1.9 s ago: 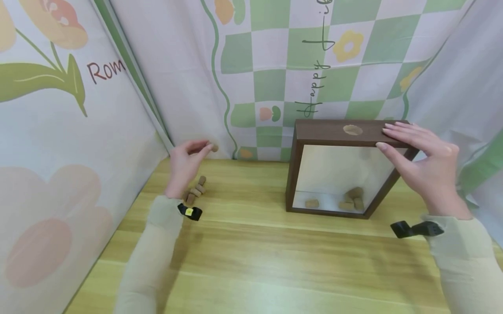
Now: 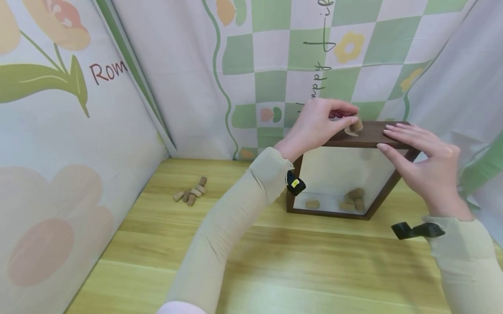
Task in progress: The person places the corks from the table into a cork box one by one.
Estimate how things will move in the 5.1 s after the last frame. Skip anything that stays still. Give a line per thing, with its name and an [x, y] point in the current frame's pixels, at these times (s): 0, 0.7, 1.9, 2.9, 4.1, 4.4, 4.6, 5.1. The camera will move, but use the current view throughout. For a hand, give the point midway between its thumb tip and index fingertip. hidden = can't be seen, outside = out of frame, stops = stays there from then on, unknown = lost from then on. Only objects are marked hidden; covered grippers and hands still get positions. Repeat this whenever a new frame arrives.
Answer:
brown cork: [356, 125] [333, 200] stops
pale tan cork: [178, 196] [178, 196] [178, 196] [179, 195] [215, 163] [240, 152] [255, 141] [311, 116]
left hand: [368, 114] [327, 108] [181, 177] [186, 195] [222, 163] [246, 151] [262, 141] [317, 116]

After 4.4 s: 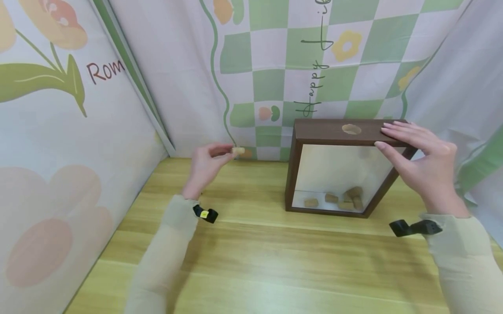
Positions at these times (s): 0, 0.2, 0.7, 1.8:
pale tan cork: [238, 151] [253, 140] [309, 115] [333, 193]
left hand: [245, 150] [261, 140] [315, 114] [361, 110]

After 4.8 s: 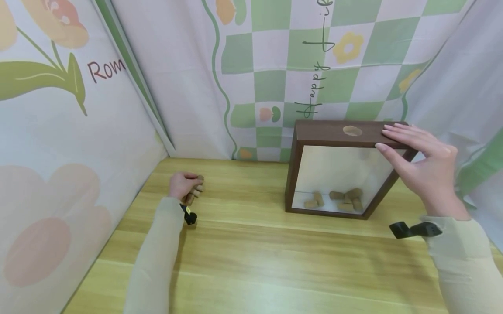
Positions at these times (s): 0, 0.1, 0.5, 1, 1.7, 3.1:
brown cork: [200, 179] [201, 179] [198, 176] [195, 165] [218, 146] [318, 107]
left hand: [211, 179] [211, 179] [210, 176] [208, 163] [230, 146] [325, 107]

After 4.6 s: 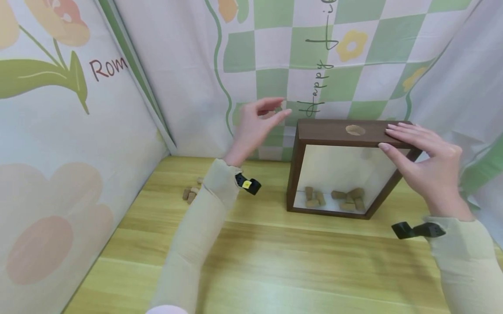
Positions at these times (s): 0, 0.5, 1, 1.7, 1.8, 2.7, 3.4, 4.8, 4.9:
pale tan cork: [200, 181] [200, 181] [200, 181] [203, 182] [203, 181] [204, 176] [234, 147] [350, 117] [353, 119]
left hand: [298, 106] [239, 123] [213, 158] [214, 181] [213, 181] [216, 171] [243, 147] [358, 113] [362, 114]

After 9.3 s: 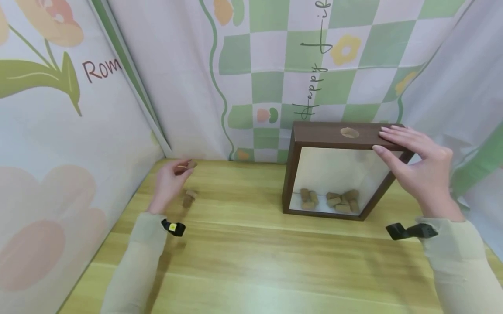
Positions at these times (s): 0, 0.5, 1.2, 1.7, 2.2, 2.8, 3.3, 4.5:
dark brown cork: [191, 164] [239, 145] [312, 123] [338, 121] [351, 127] [321, 196] hidden hidden
left hand: [203, 164] [249, 145] [318, 125] [346, 118] [361, 120] [352, 107] [277, 113] [203, 189]

